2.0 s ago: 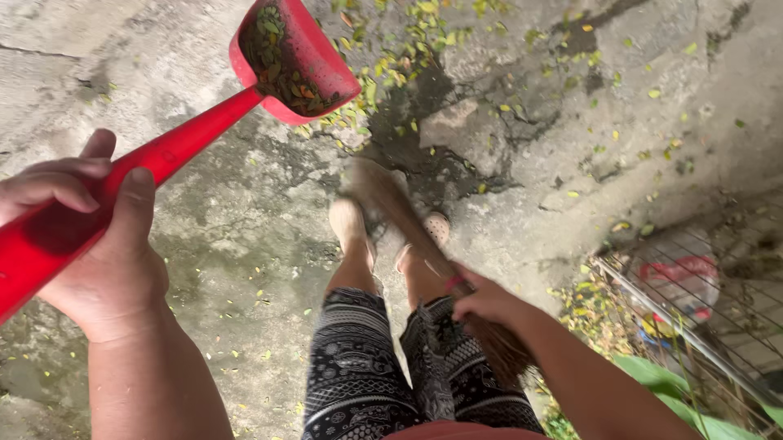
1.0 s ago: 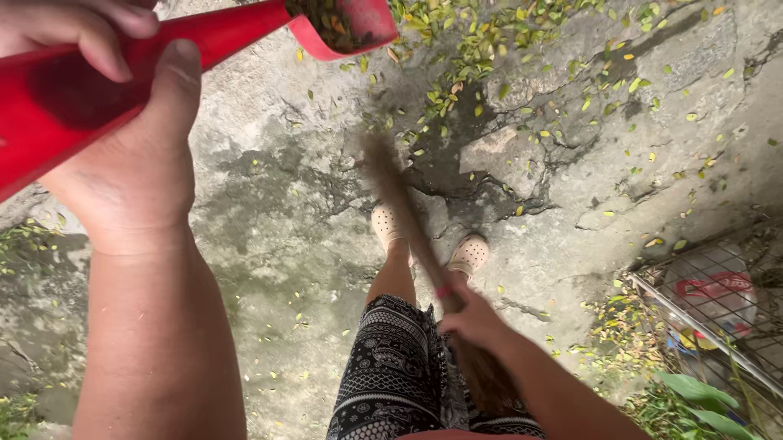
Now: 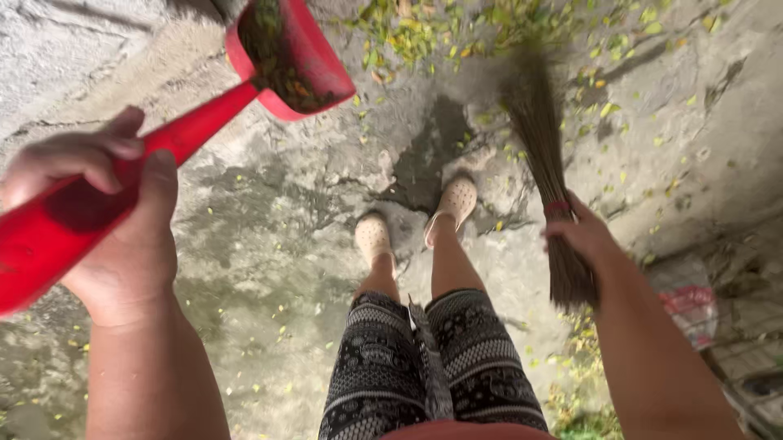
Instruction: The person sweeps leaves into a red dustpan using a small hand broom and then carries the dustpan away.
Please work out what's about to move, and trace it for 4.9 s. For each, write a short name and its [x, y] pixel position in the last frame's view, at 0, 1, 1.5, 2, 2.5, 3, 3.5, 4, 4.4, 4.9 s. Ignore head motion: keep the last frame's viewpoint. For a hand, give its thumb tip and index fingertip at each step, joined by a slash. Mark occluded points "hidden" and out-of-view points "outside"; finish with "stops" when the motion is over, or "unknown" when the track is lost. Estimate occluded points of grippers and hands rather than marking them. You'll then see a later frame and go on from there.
red long-handled dustpan: [232, 100] outside outside outside outside outside outside outside outside outside
brown stick hand broom: [549, 177] [414, 188] [363, 200] [511, 127] [588, 123] [639, 114] [477, 148] [600, 33] outside [632, 44]
pile of green and yellow leaves: [471, 31] [505, 25] [559, 20] [569, 19] [609, 23] [616, 18] outside outside outside outside
left hand: [156, 161]/[121, 180] outside unknown
right hand: [543, 238]/[557, 199] [429, 239]/[422, 217] [394, 253]/[376, 207] [511, 196]/[505, 172] [588, 180]/[597, 148] [640, 171]/[653, 134] [498, 206]/[476, 169] [593, 102]/[592, 69] [638, 42]/[627, 53] [648, 88]/[631, 65]

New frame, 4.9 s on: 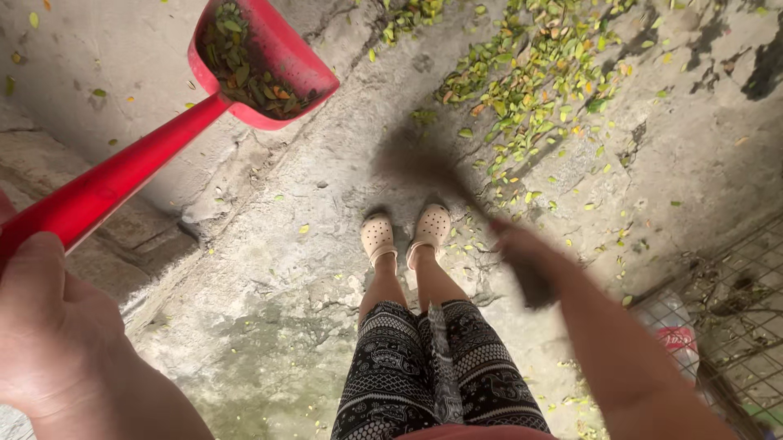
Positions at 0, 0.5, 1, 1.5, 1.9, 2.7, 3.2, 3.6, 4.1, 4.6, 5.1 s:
red long-handled dustpan: [206, 112] [230, 106] outside outside outside outside outside outside outside outside outside
brown stick hand broom: [477, 208] [407, 262] [410, 236] [250, 159] [202, 158] [141, 47] outside outside [402, 174] [390, 212] [547, 56]
pile of green and yellow leaves: [538, 79] [549, 76] [565, 38] [565, 38] [565, 38] [565, 38] [565, 38] outside outside outside outside
left hand: [60, 268]/[11, 223] [99, 241]/[54, 219] outside outside outside outside outside outside outside outside outside
right hand: [493, 247]/[484, 218] [439, 306]/[427, 279] [441, 299]/[437, 250] [271, 193]/[274, 181] [225, 225]/[240, 181] [178, 95]/[188, 77] [348, 6]/outside outside [427, 208]/[428, 185] [396, 268]/[411, 230] [521, 129]/[549, 83]

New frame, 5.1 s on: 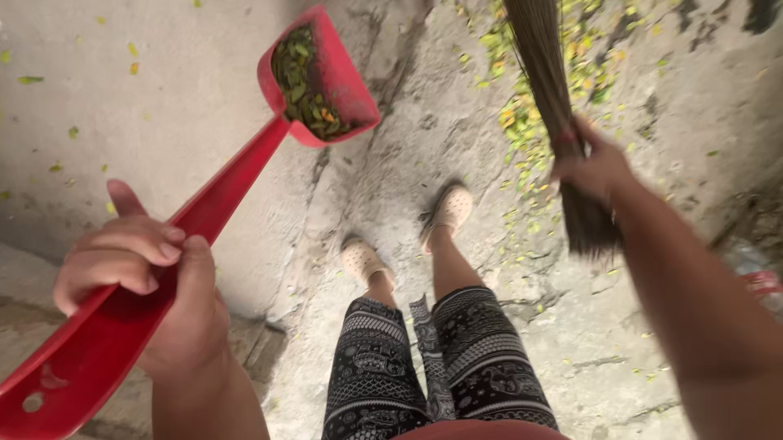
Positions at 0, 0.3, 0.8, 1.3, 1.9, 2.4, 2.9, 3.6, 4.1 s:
red long-handled dustpan: [259, 149] [301, 110] [389, 37] [581, 5] [647, 21] [658, 44] [680, 28] outside outside
brown stick hand broom: [557, 112] [485, 246] [558, 162] [637, 106] [564, 276] [574, 309] [621, 255] [682, 293] [705, 186]
pile of green and yellow leaves: [544, 79] [614, 24] outside [771, 40] outside outside outside outside outside
left hand: [194, 230]/[150, 273] [218, 210]/[164, 243] [314, 136]/[284, 171] [510, 56]/[499, 83] [605, 25]/[611, 16] [609, 97]/[635, 62] [630, 60]/[660, 26] [759, 90]/outside outside
right hand: [554, 183]/[565, 131] [523, 278]/[503, 241] [577, 215]/[567, 188] [642, 167]/[647, 122] [561, 282]/[541, 286] [558, 304]/[552, 307] [610, 286]/[583, 271] [657, 305]/[649, 299] [696, 242]/[694, 211]

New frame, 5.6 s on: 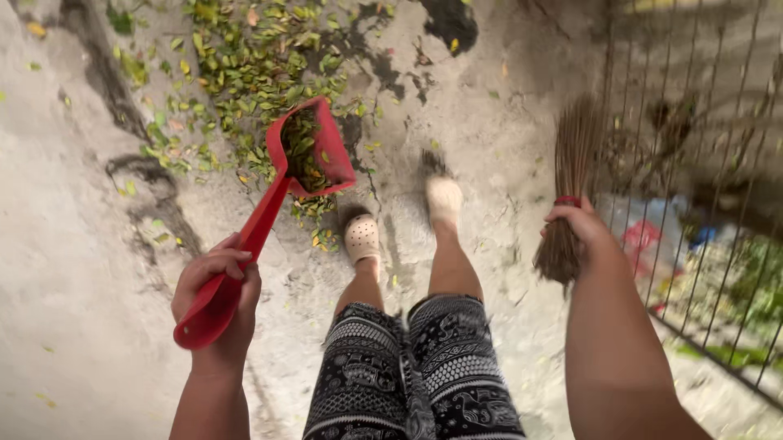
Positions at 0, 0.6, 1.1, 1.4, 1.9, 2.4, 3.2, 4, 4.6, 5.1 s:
red long-handled dustpan: [274, 198] [223, 247] [166, 365] [76, 423] [46, 424] [80, 391] [65, 356] outside outside outside
brown stick hand broom: [569, 186] [529, 144] [398, 192] [403, 285] [410, 265] [411, 191] [410, 151] [313, 129] [208, 99] [221, 296]
pile of green and yellow leaves: [257, 79] [257, 79] [220, 132] [238, 144] [212, 119] [201, 99] [201, 65] [133, 39] [85, 13] outside
left hand: [254, 263]/[238, 270] [241, 325]/[224, 342] [193, 431]/outside outside outside outside outside outside outside outside
right hand: [543, 215]/[559, 198] [512, 169]/[513, 164] [437, 233]/[411, 186] [440, 284]/[418, 263] [455, 281]/[414, 250] [465, 209]/[425, 177] [454, 167]/[419, 149] [368, 162]/[333, 124] [256, 128]/[249, 103] [263, 277]/[252, 265]

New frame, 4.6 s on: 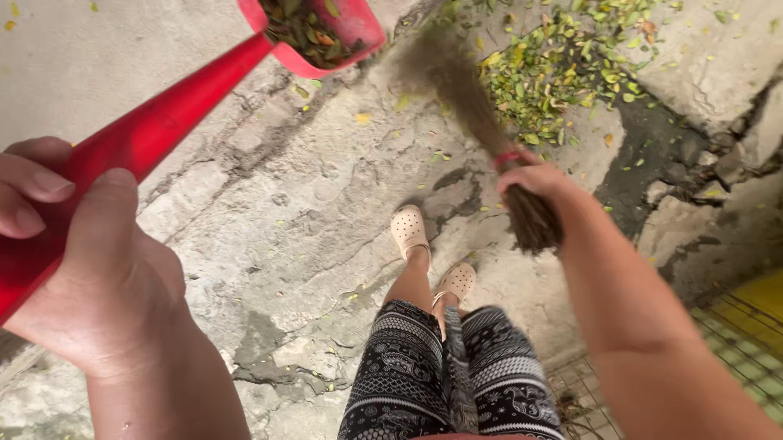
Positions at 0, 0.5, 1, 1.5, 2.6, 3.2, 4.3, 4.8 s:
red long-handled dustpan: [232, 67] [260, 33] [313, 20] [427, 24] outside outside outside outside
brown stick hand broom: [493, 138] [337, 220] [451, 269] [558, 214] [583, 118] [610, 72] [650, 256] [606, 174]
pile of green and yellow leaves: [557, 67] [535, 62] [561, 41] [663, 19] outside outside outside outside
left hand: [154, 211]/[85, 235] [171, 165]/[106, 180] [233, 150]/[176, 161] [333, 136]/[300, 140] [400, 84]/[386, 72] [414, 78]/[401, 71] outside outside
right hand: [496, 192]/[497, 164] [389, 259]/[371, 227] [486, 313]/[474, 271] [570, 269]/[571, 227] [578, 172]/[577, 131] [621, 122]/[614, 87] [639, 283]/[638, 267] [591, 205]/[577, 200]

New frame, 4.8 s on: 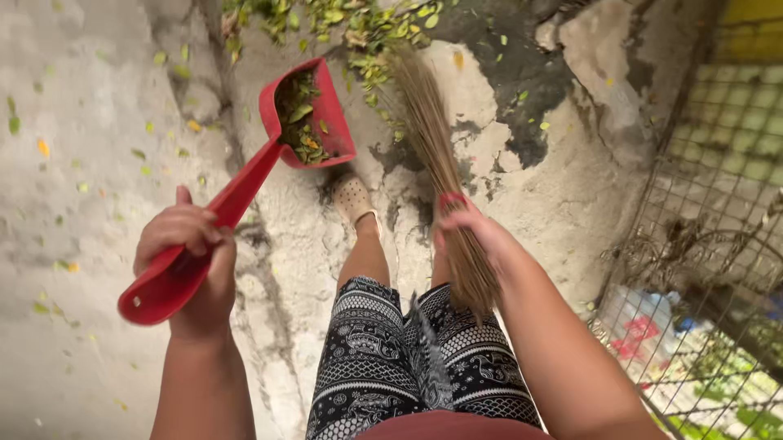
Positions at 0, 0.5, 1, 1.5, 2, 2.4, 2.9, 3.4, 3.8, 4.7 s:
red long-handled dustpan: [259, 169] [223, 135] [300, 101] [413, 23] [309, 5] outside outside outside outside outside
brown stick hand broom: [445, 181] [390, 174] [562, 207] [598, 150] [590, 113] [470, 38] outside [355, 86] outside [191, 123]
pile of green and yellow leaves: [367, 31] [351, 19] outside outside outside outside outside outside outside outside
left hand: [226, 224]/[204, 248] [161, 220]/[123, 248] [246, 183]/[219, 215] [353, 122]/[339, 148] [236, 134]/[206, 180] [68, 136]/[5, 181] outside outside outside outside
right hand: [452, 230]/[450, 212] [388, 198]/[382, 198] [537, 210]/[537, 212] [567, 172]/[568, 159] [568, 143]/[565, 118] [476, 88]/[473, 51] [499, 32]/outside [420, 103]/[387, 83] outside [237, 156]/[231, 137]

